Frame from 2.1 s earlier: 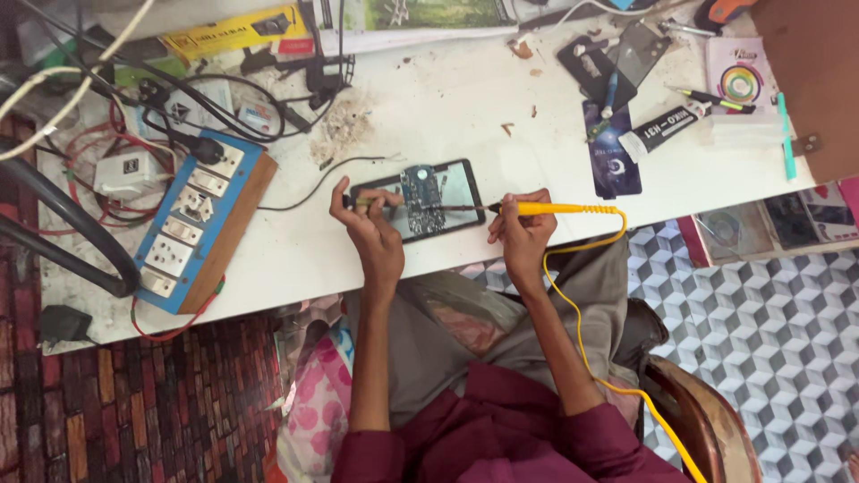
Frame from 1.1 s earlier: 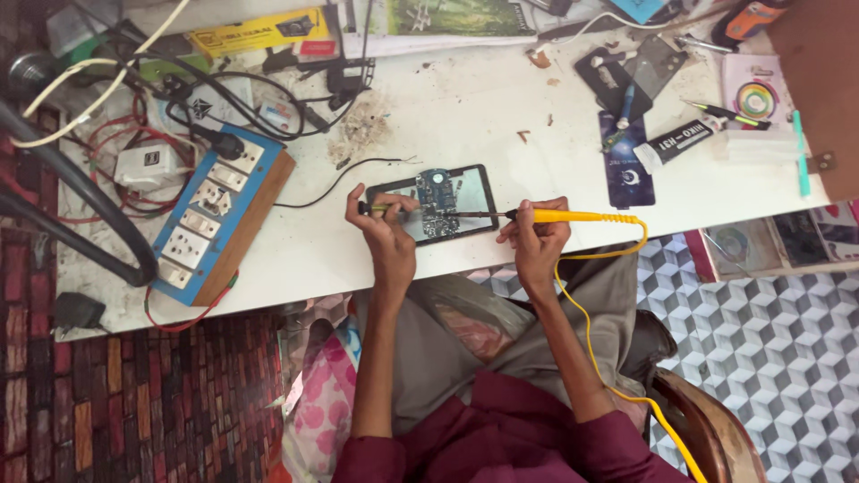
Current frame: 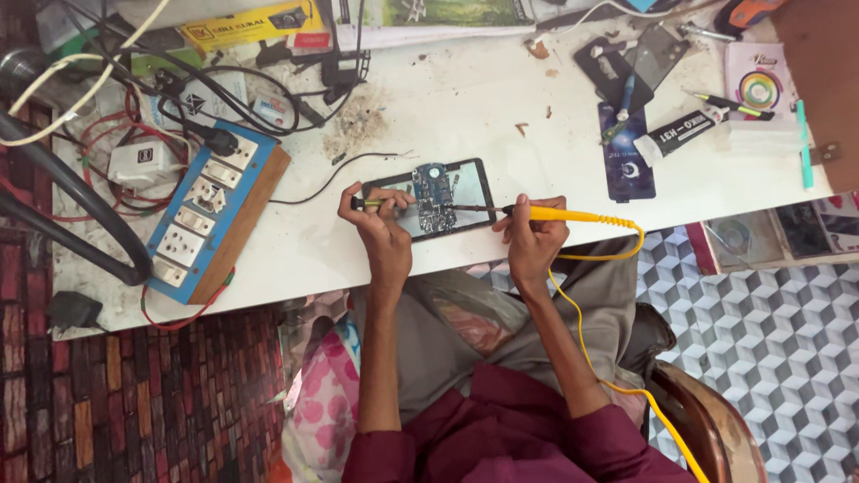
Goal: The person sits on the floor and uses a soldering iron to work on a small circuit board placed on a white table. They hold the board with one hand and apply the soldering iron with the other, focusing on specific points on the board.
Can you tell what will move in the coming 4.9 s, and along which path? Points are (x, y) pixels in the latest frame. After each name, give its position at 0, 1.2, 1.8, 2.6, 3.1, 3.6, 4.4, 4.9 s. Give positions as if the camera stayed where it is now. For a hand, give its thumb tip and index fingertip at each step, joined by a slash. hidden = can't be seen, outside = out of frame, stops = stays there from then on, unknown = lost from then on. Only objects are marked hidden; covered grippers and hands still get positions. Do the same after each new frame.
yellow soldering iron: (540, 213) (534, 232) (551, 210) (544, 212) (547, 210) (545, 208) (526, 216) (496, 189)
right hand: (523, 196)/(529, 209) (514, 212)/(529, 225) (542, 192)/(543, 207) (529, 195)/(533, 209) (534, 190)/(537, 206) (531, 191)/(535, 207) (504, 195)/(513, 214) (461, 186)/(477, 188)

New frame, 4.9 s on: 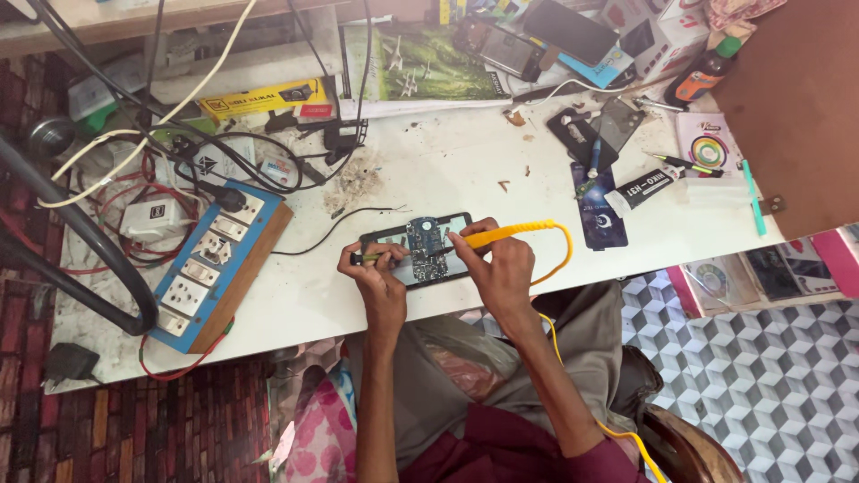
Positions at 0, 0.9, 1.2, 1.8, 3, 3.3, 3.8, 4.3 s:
yellow soldering iron: (483, 237) (501, 260) (505, 258) (534, 255) (534, 271) (533, 270) (525, 272) (476, 236)
right hand: (451, 235)/(466, 237) (473, 250)/(484, 250) (481, 252)/(489, 254) (522, 239)/(520, 247) (516, 252)/(524, 263) (517, 251)/(522, 262) (506, 252)/(512, 266) (453, 233)/(467, 238)

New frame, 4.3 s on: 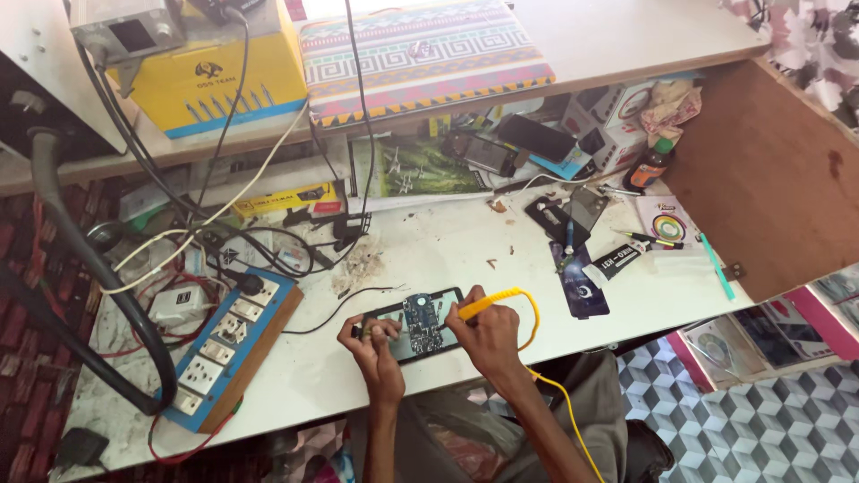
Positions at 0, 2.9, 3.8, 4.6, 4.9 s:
yellow soldering iron: (472, 310) (419, 296) (418, 265) (435, 302) (469, 288)
left hand: (377, 325)/(365, 313) (419, 291)/(425, 279) (430, 267)/(422, 276) (448, 307)/(440, 299) (451, 304)/(454, 288)
right hand: (450, 308)/(464, 312) (763, 191)/(797, 128) (438, 473)/(437, 457) (433, 354)/(475, 294) (448, 307)/(451, 295)

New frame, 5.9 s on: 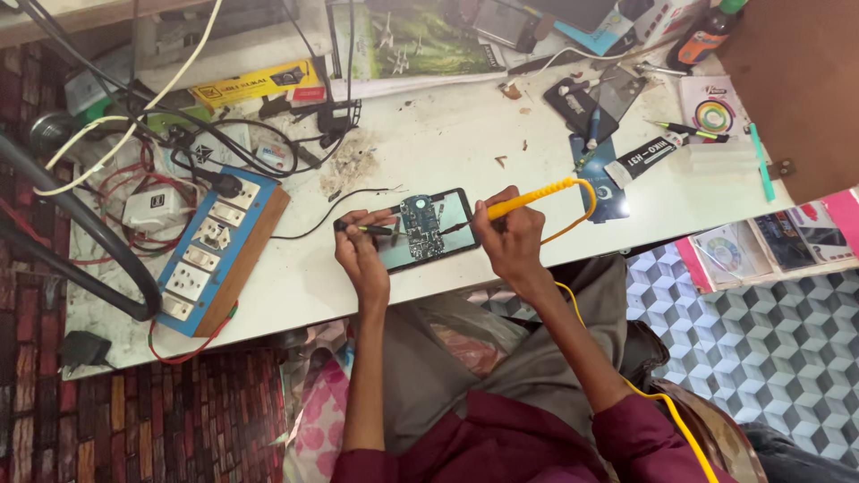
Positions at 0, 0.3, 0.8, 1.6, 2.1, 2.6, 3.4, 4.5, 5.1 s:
yellow soldering iron: (505, 208) (503, 214) (535, 207) (547, 209) (539, 218) (537, 219) (535, 222) (552, 217) (546, 226)
small green and black screwdriver: (362, 228) (369, 230) (371, 231) (380, 228) (374, 235) (369, 236) (375, 240) stops
left hand: (351, 221)/(367, 212) (365, 223)/(380, 226) (366, 226)/(382, 226) (376, 223)/(393, 223) (373, 228)/(387, 228) (365, 231)/(379, 230) (372, 236)/(386, 234) stops
right hand: (478, 205)/(487, 211) (473, 213)/(484, 217) (524, 192)/(523, 199) (537, 191)/(537, 196) (524, 202)/(529, 210) (519, 206)/(524, 212) (519, 208)/(522, 213) (542, 201)/(539, 206) (529, 210)/(540, 216)

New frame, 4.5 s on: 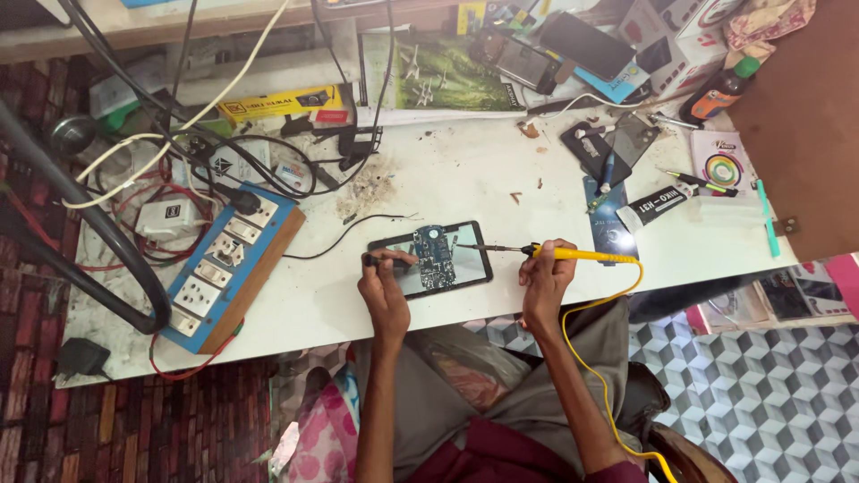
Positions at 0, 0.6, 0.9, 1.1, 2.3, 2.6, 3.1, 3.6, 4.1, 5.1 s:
yellow soldering iron: (560, 252) (553, 261) (548, 260) (544, 257) (539, 257) (537, 263) (540, 261) (550, 254) (545, 258) (543, 260)
right hand: (551, 237)/(548, 240) (537, 244)/(547, 251) (531, 245)/(542, 250) (527, 242)/(540, 247) (517, 245)/(532, 245) (515, 251)/(532, 251) (519, 250)/(529, 252) (537, 242)/(544, 244) (528, 247)/(543, 246) (523, 246)/(540, 245)

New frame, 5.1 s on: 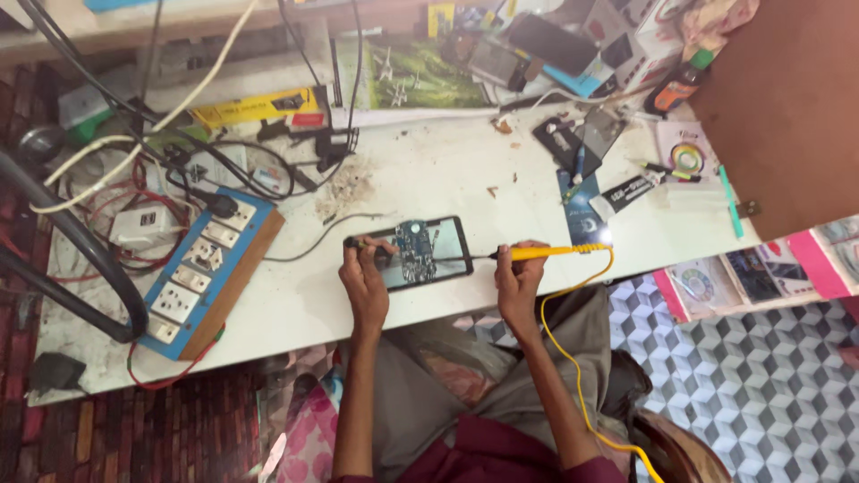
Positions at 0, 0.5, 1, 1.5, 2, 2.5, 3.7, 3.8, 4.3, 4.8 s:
small green and black screwdriver: (368, 246) (375, 257) (371, 262) stops
left hand: (367, 242)/(378, 244) (376, 253)/(389, 256) (371, 258)/(381, 258) stops

